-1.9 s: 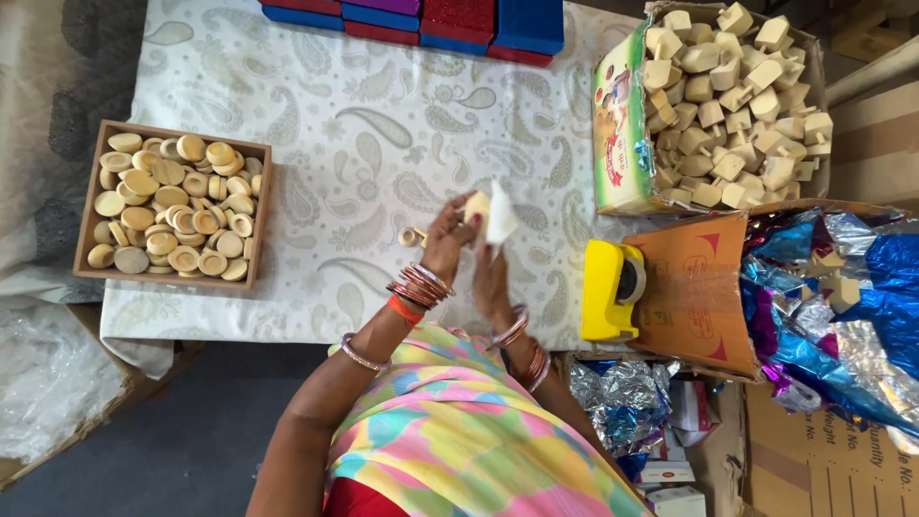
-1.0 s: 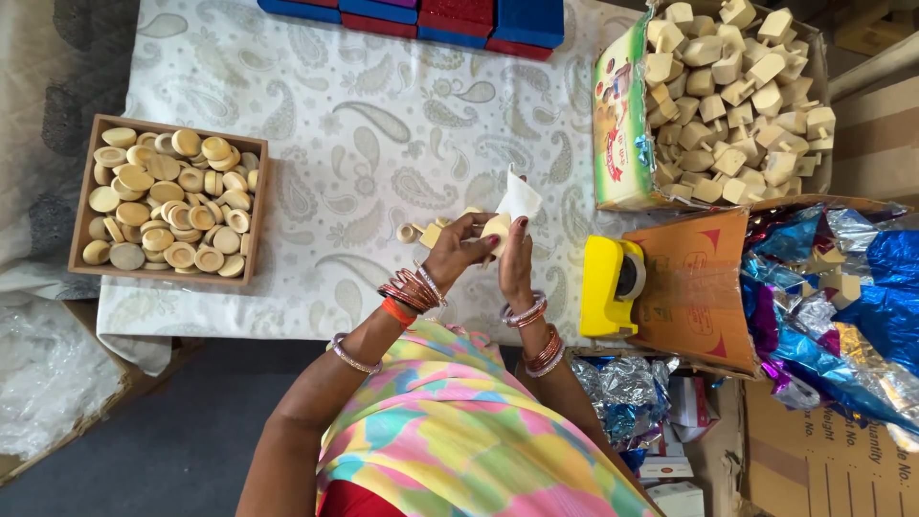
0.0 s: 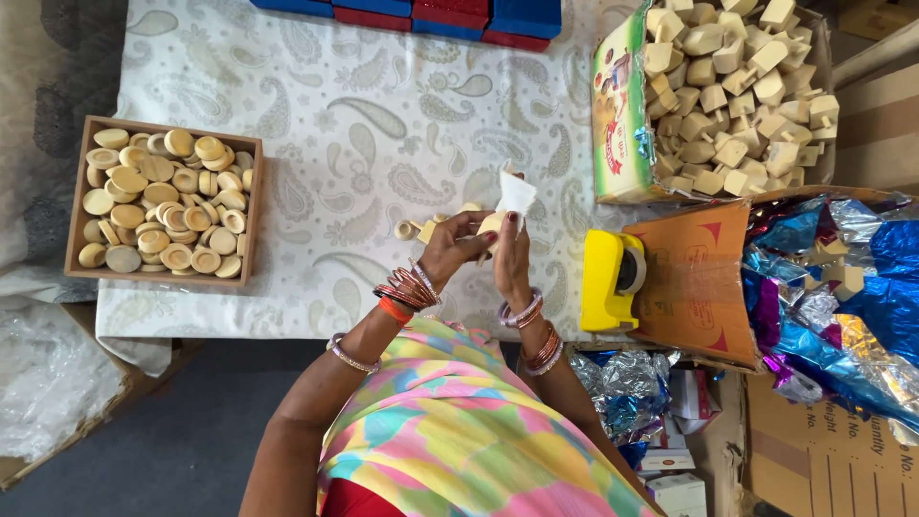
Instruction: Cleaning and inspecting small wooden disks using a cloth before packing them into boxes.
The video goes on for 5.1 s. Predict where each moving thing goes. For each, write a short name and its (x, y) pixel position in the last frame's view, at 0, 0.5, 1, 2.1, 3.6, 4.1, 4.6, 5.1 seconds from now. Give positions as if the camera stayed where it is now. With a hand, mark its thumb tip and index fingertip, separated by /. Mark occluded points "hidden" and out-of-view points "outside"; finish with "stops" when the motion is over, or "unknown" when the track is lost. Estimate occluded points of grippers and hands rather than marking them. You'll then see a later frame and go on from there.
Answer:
left hand: (487, 232)/(490, 214) (481, 233)/(485, 212) (480, 235)/(481, 216) (480, 231)/(485, 216) (481, 228)/(473, 209) (479, 219)/(473, 203) (477, 223)/(475, 208) (478, 231)/(474, 214)

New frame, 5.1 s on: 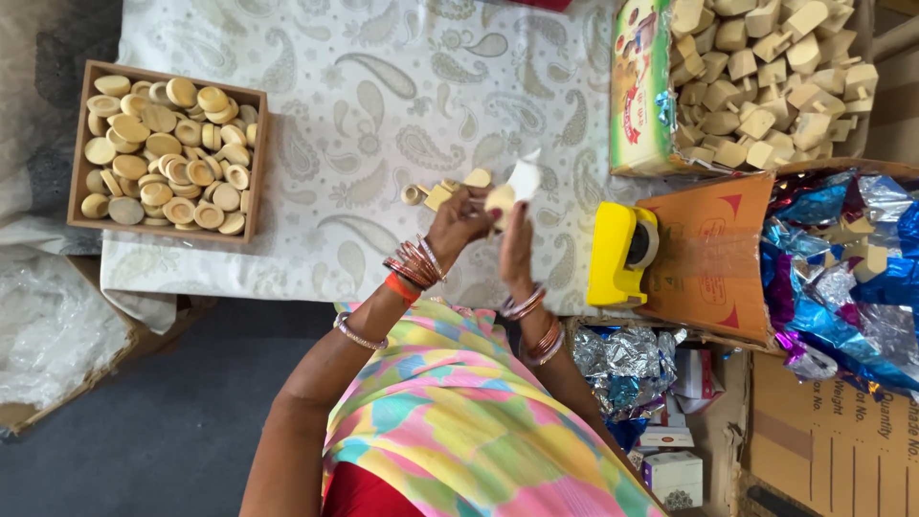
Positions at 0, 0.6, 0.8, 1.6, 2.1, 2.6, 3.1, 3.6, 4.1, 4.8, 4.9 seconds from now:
wooden spinning top: (500, 204) (504, 205) (487, 175) (501, 205) (502, 204) (500, 199) (497, 203) (488, 195) (488, 197) (506, 208) (500, 196)
small white cloth: (526, 178) (523, 171) (508, 194) (525, 168) (525, 166) (529, 173) (526, 176) (510, 184) (510, 184) (537, 171) (529, 183)
left hand: (488, 206)/(485, 188) (498, 212)/(494, 192) (489, 192)/(484, 173) (492, 210)/(490, 191) (491, 209)/(491, 192) (490, 200)/(489, 186) (489, 204)/(489, 192) (479, 199)/(482, 190) (479, 204)/(479, 191) (498, 212)/(502, 200) (493, 205)/(496, 191)
right hand: (521, 208)/(497, 202) (527, 198)/(504, 188) (498, 214)/(490, 200) (525, 197)/(495, 192) (522, 198)/(497, 190) (518, 202)/(499, 192) (515, 204)/(502, 191) (502, 211)/(504, 188) (500, 213)/(504, 191) (527, 199)/(506, 192) (514, 207)/(496, 197)

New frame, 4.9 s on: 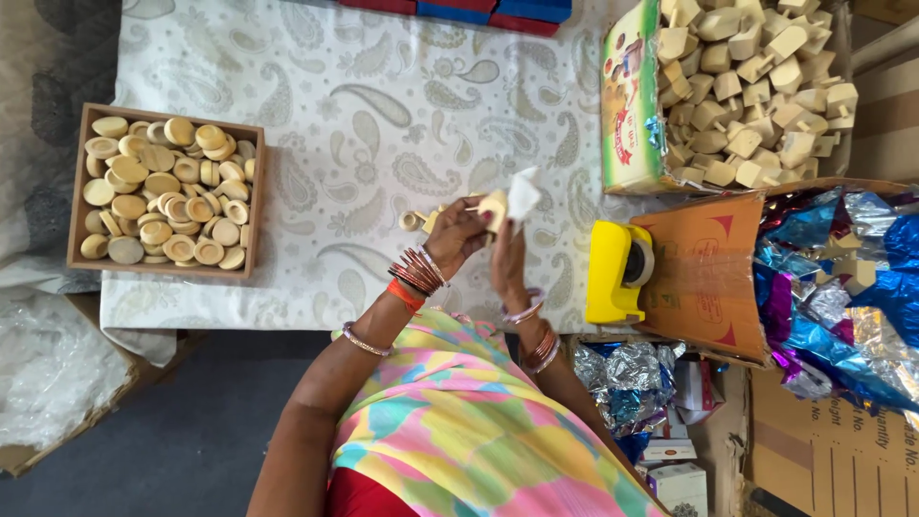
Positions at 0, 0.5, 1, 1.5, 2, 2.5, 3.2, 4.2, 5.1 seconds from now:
right hand: (508, 220)/(491, 210) (506, 217)/(494, 203) (511, 212)/(499, 199) (522, 213)/(496, 210) (519, 215)/(485, 218) (525, 212)/(494, 212) (506, 231)/(486, 218) (516, 219)/(488, 209) (516, 220)/(497, 201)

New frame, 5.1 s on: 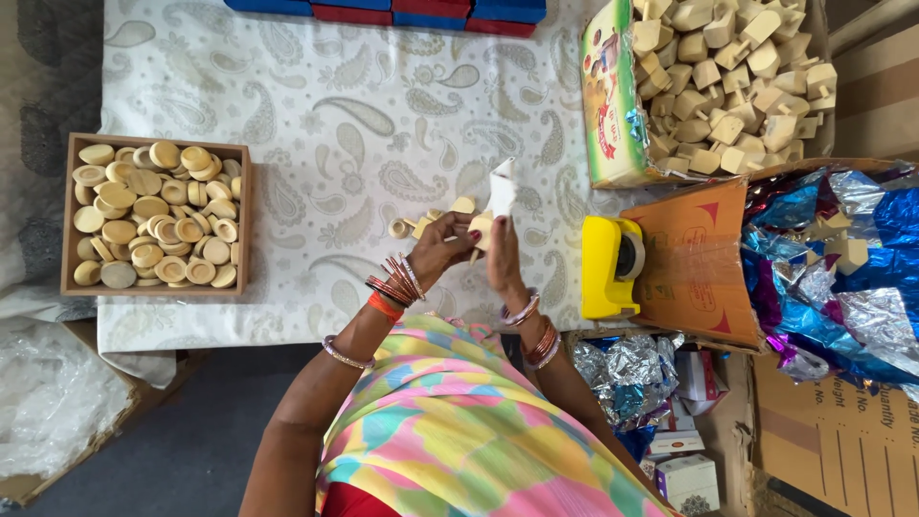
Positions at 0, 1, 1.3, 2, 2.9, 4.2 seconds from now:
wooden spinning top: (482, 228) (485, 228) (461, 195) (454, 207) (458, 197) (460, 212)
small white cloth: (503, 190) (507, 192) (484, 216) (473, 218) (481, 212) (482, 195)
left hand: (470, 232)/(472, 219) (471, 232)/(472, 217) (458, 210)/(459, 198) (447, 208)/(456, 197) (460, 204)/(464, 192) (454, 215)/(452, 205)
right hand: (499, 223)/(482, 205) (503, 222)/(481, 211) (482, 244)/(475, 218) (470, 248)/(474, 220) (475, 242)/(472, 225) (474, 229)/(469, 204)

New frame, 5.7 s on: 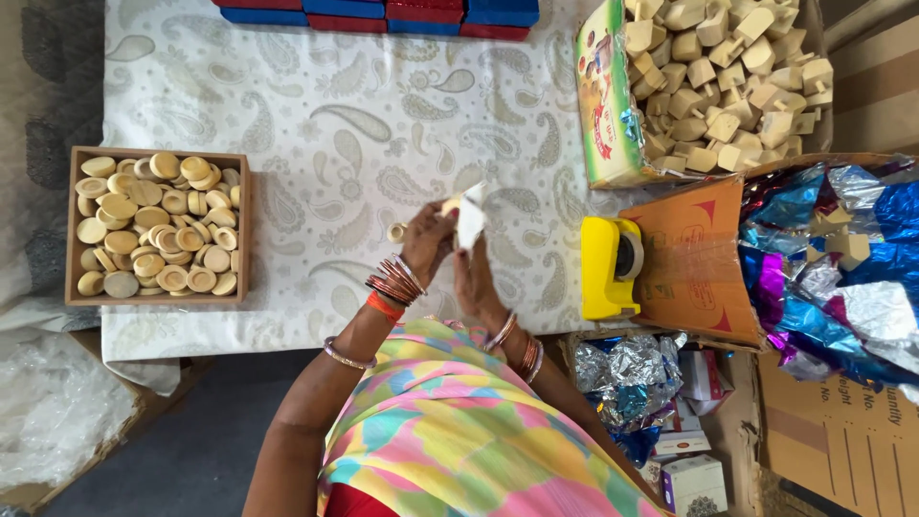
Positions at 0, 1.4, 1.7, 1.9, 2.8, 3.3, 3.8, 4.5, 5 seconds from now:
wooden spinning top: (452, 210) (459, 214) (469, 224) (461, 224) (458, 227) (457, 221) (453, 219) (458, 226) (459, 225)
small white cloth: (470, 217) (484, 217) (495, 202) (484, 207) (478, 196) (477, 204) (472, 205) (477, 194) (480, 191)
left hand: (447, 213)/(450, 204) (455, 217)/(463, 209) (466, 226)/(475, 224) (455, 219)/(462, 214) (449, 223)/(459, 222) (446, 220)/(452, 215) (442, 218)/(448, 215) (447, 224)/(452, 221) (449, 224)/(454, 218)
right hand: (465, 249)/(470, 214) (475, 242)/(472, 223) (486, 232)/(481, 215) (479, 239)/(467, 226) (472, 231)/(468, 207) (468, 237)/(463, 215) (464, 238)/(461, 211) (471, 229)/(465, 206) (472, 226)/(470, 198)

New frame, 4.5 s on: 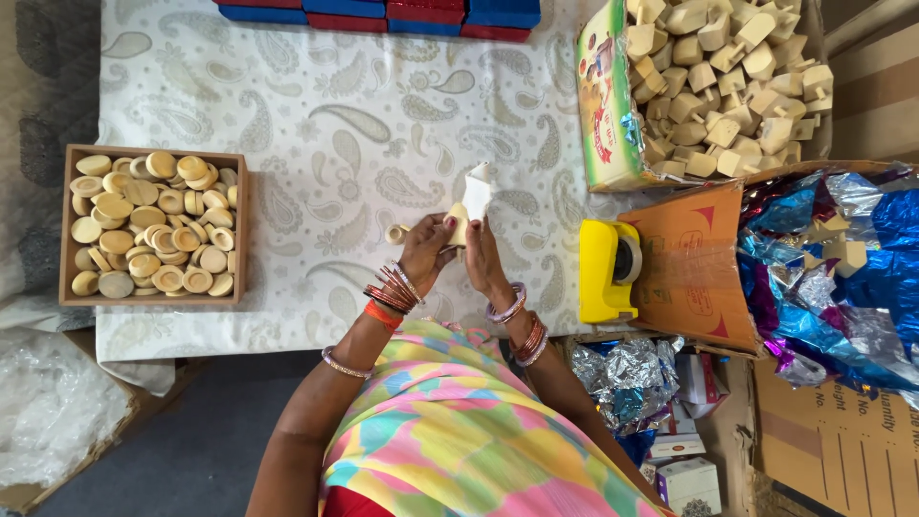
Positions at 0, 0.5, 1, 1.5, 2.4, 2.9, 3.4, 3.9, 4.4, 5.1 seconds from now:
wooden spinning top: (458, 224) (459, 223) (458, 225) (467, 228) (435, 203) (436, 204) (440, 200) (441, 200) (436, 207) (463, 216)
small white cloth: (478, 192) (481, 189) (479, 187) (484, 191) (456, 223) (454, 226) (453, 227) (460, 225) (501, 218) (487, 217)
left hand: (447, 222)/(453, 219) (449, 221)/(455, 216) (448, 221)/(453, 210) (459, 232)/(462, 217) (433, 211)/(437, 200) (434, 212)/(438, 200) (438, 212)/(439, 196) (439, 205)/(443, 195) (425, 204)/(431, 199) (456, 221)/(454, 208)
right hand: (472, 227)/(466, 203) (473, 224)/(471, 196) (474, 222)/(475, 191) (483, 225)/(471, 205) (454, 257)/(458, 218) (455, 256)/(459, 213) (454, 256)/(459, 212) (470, 255)/(461, 227) (497, 226)/(483, 212) (479, 236)/(466, 232)

